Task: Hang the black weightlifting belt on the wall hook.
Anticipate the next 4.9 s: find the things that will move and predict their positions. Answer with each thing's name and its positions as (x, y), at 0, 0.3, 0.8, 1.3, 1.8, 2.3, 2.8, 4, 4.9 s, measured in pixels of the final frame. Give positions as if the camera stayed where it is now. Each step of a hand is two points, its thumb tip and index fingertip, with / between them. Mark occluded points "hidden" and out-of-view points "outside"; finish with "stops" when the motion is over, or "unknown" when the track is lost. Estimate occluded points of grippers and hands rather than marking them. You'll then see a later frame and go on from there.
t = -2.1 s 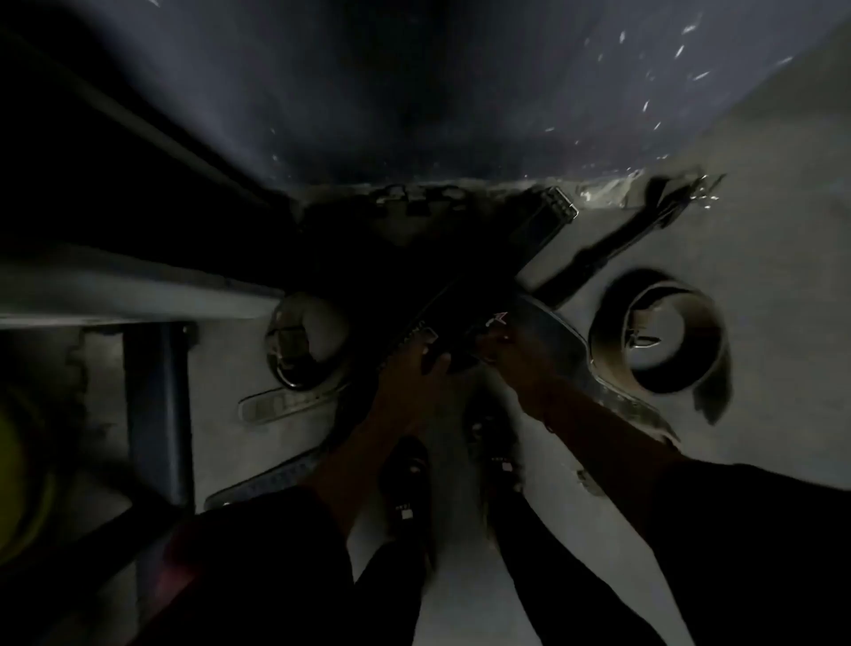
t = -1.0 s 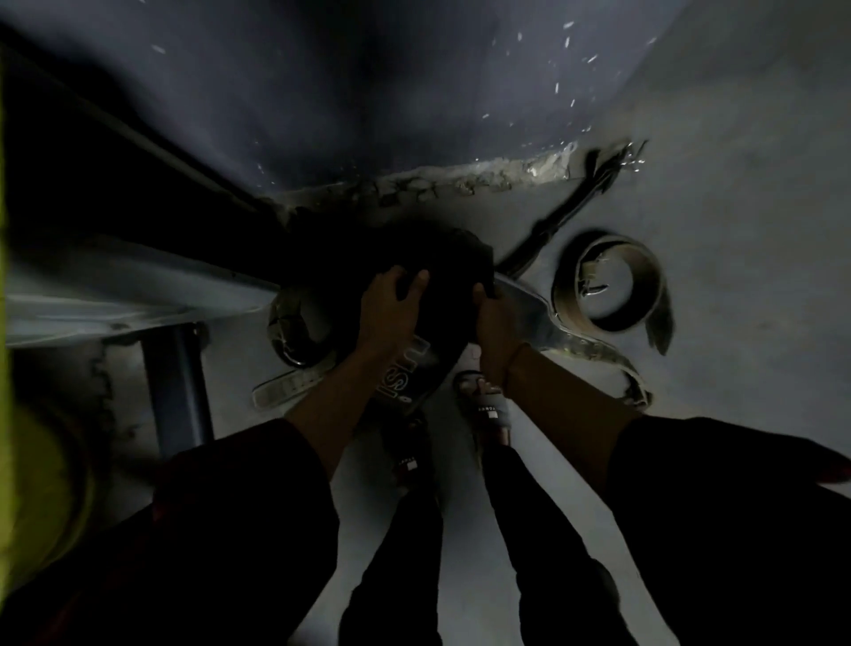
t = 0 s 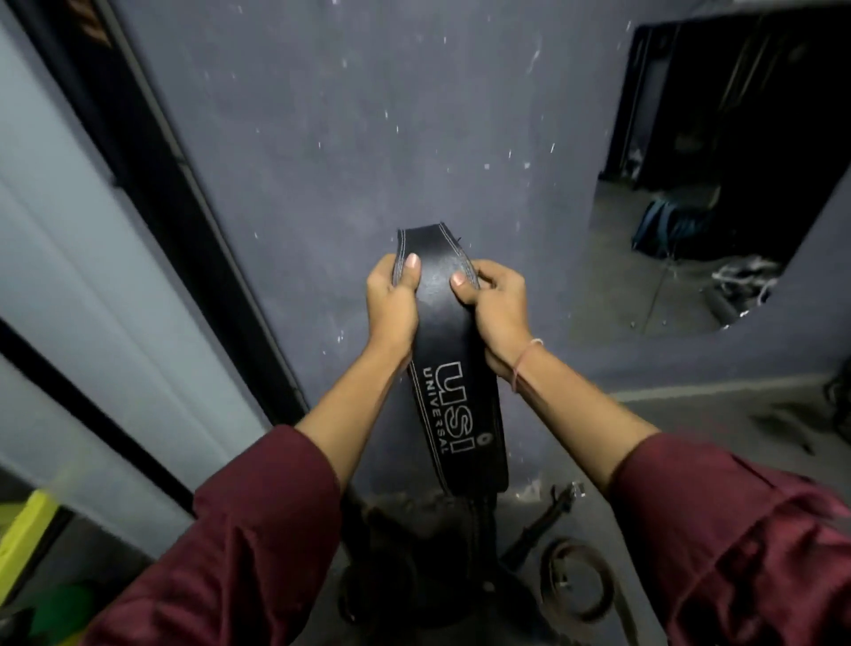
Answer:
black USI weightlifting belt: (449, 373) (432, 279) (406, 235) (418, 153) (422, 160) (418, 159) (428, 106) (421, 153) (412, 207)
left hand: (417, 260)/(424, 270) (395, 104)/(394, 138) outside/(358, 52) (369, 61)/(374, 67) (378, 58)/(386, 57) (351, 30)/(362, 47) (393, 127)/(382, 125) outside/(353, 50) (334, 75)/(377, 128)
right hand: (453, 282)/(445, 283) (448, 241)/(446, 228) (417, 215)/(414, 200) (424, 61)/(422, 41) (444, 166)/(444, 147) (419, 296)/(421, 265) (422, 81)/(435, 54) (442, 224)/(442, 201) (401, 156)/(423, 110)

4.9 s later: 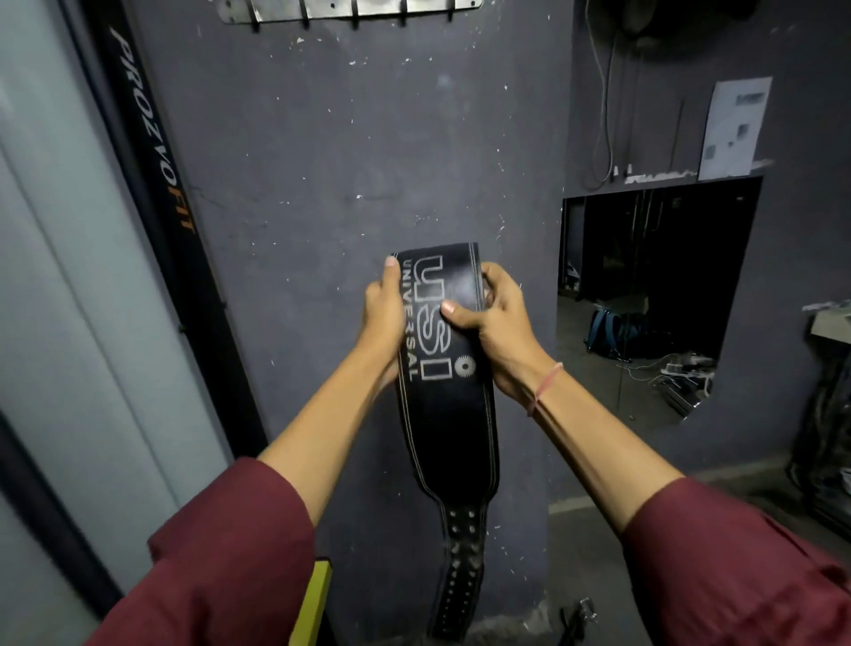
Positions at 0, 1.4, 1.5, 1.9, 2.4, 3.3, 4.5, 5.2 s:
black USI weightlifting belt: (443, 340) (470, 422) (470, 421) (477, 442) (502, 452) (472, 467) (508, 492) (497, 492)
left hand: (393, 259)/(418, 289) (436, 267)/(431, 308) (441, 268)/(436, 310) (449, 269)/(469, 308) (451, 244)/(438, 267) (447, 228)/(458, 250) (486, 372)/(467, 355) (456, 218)/(471, 237)
right hand: (444, 311)/(457, 282) (480, 389)/(473, 358) (491, 345)/(472, 334) (473, 289)/(467, 283) (487, 343)/(500, 363) (470, 295)/(462, 294) (512, 260)/(516, 279) (490, 307)/(485, 290)

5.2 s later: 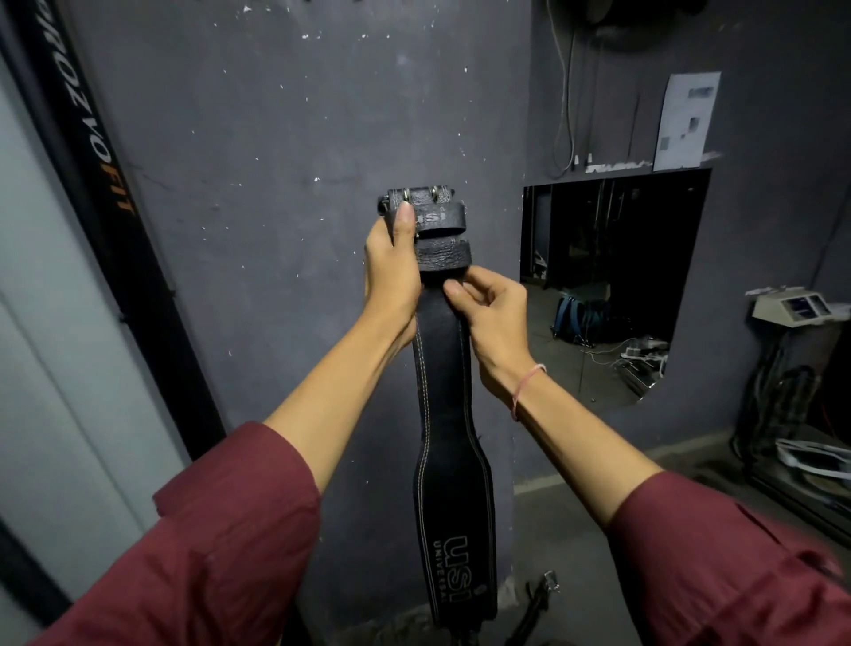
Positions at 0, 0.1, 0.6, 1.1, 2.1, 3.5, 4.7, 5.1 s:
black USI weightlifting belt: (452, 473) (449, 476) (450, 477) (442, 494) (452, 465) (432, 243) (450, 276) (450, 276)
left hand: (408, 199)/(425, 220) (402, 200)/(417, 222) (392, 213)/(399, 218) (410, 248)/(414, 248) (351, 208)/(378, 220) outside/(396, 7) (393, 244)/(399, 246) (414, 434)/(422, 443)
right hand: (445, 290)/(439, 273) (434, 328)/(436, 303) (441, 293)/(431, 273) (448, 218)/(440, 246) (416, 211)/(397, 205) outside/(435, 11) (411, 254)/(416, 242) (427, 450)/(423, 447)

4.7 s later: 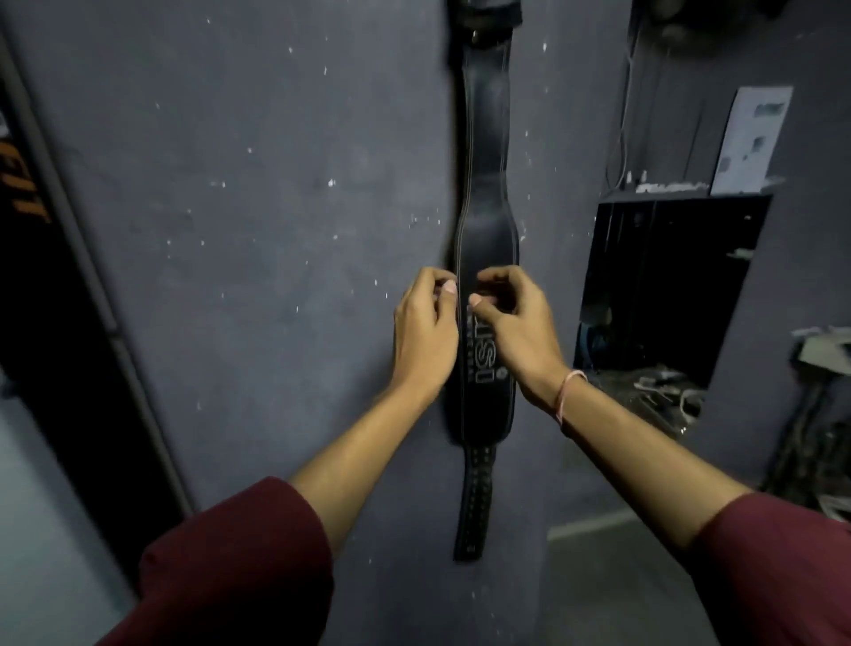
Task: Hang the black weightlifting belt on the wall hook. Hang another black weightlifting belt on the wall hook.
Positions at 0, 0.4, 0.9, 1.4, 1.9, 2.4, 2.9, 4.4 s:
left hand: (447, 282)/(455, 285) (457, 557)/(469, 571) outside outside outside outside outside (481, 328)/(441, 355)
right hand: (473, 299)/(478, 279) (478, 585)/(472, 580) outside outside outside outside outside (636, 573)/(614, 508)

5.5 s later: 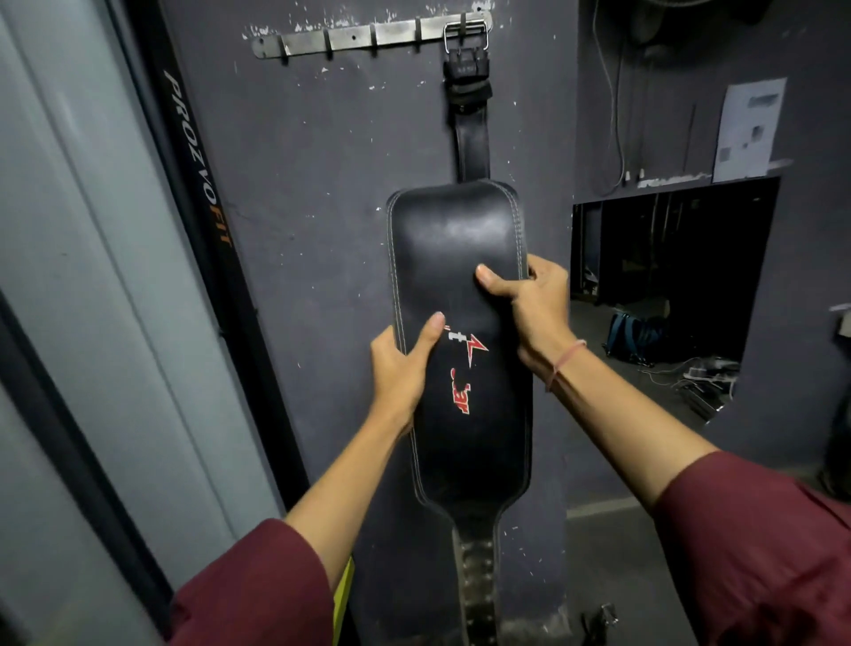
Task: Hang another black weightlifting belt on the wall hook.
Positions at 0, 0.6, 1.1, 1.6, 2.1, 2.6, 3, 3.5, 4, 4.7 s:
wide black weightlifting belt with red logo: (465, 346) (478, 350) (486, 328) (491, 308) (488, 350) (476, 355) (468, 373) (486, 417) (494, 482) (497, 519)
left hand: (442, 320)/(442, 326) (449, 299)/(447, 317) (461, 266)/(446, 298) (488, 430)/(477, 415) (455, 295)/(453, 310) (435, 298)/(416, 279) (430, 322)/(422, 298) (444, 287)/(449, 281) (461, 322)/(464, 313) (423, 277)/(423, 308)
right hand: (474, 280)/(483, 274) (488, 332)/(497, 316) (491, 334)/(501, 297) (498, 298)/(510, 267) (495, 347)/(504, 304) (495, 505)/(494, 444) (488, 314)/(494, 289) (490, 308)/(489, 293) (486, 302)/(480, 321) (485, 424)/(483, 399)

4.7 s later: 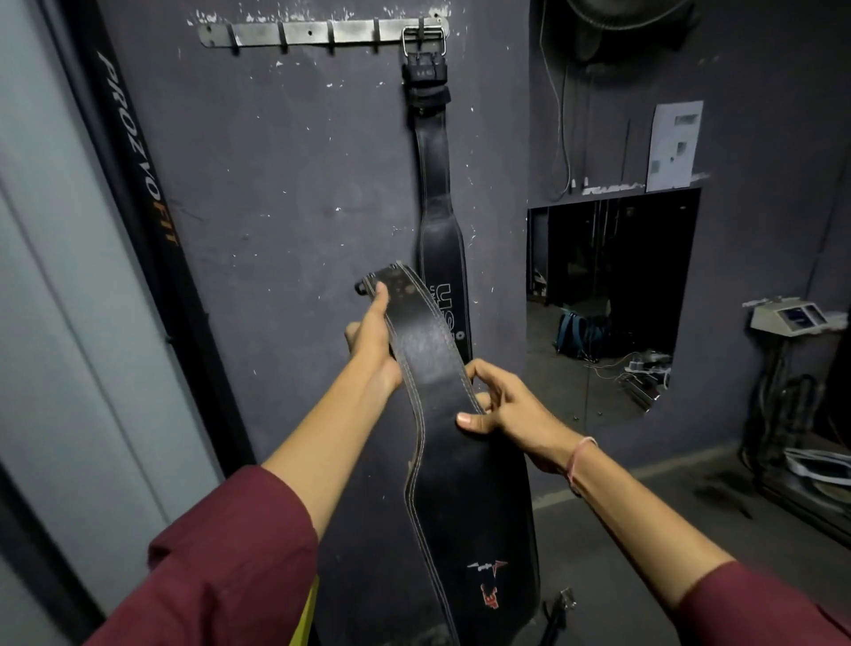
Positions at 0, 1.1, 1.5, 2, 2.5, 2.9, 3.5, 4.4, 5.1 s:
wide black weightlifting belt with red logo: (472, 513) (452, 533) (482, 528) (493, 543) (477, 563) (474, 540) (463, 477) (397, 287) (396, 228)
left hand: (391, 277)/(390, 309) (445, 278)/(439, 274) (459, 405)/(447, 427) (447, 251)/(454, 274) (433, 268)/(457, 275) (412, 276)/(434, 290) (387, 247)/(407, 265) (348, 103)/(361, 126) (348, 25)/(358, 47)
right hand: (457, 421)/(454, 397) (454, 289)/(452, 287) (458, 287)/(459, 294) (474, 289)/(473, 289) (467, 276)/(465, 297) (470, 288)/(462, 289) (451, 246)/(440, 267) (405, 103)/(392, 114) (406, 33)/(398, 37)

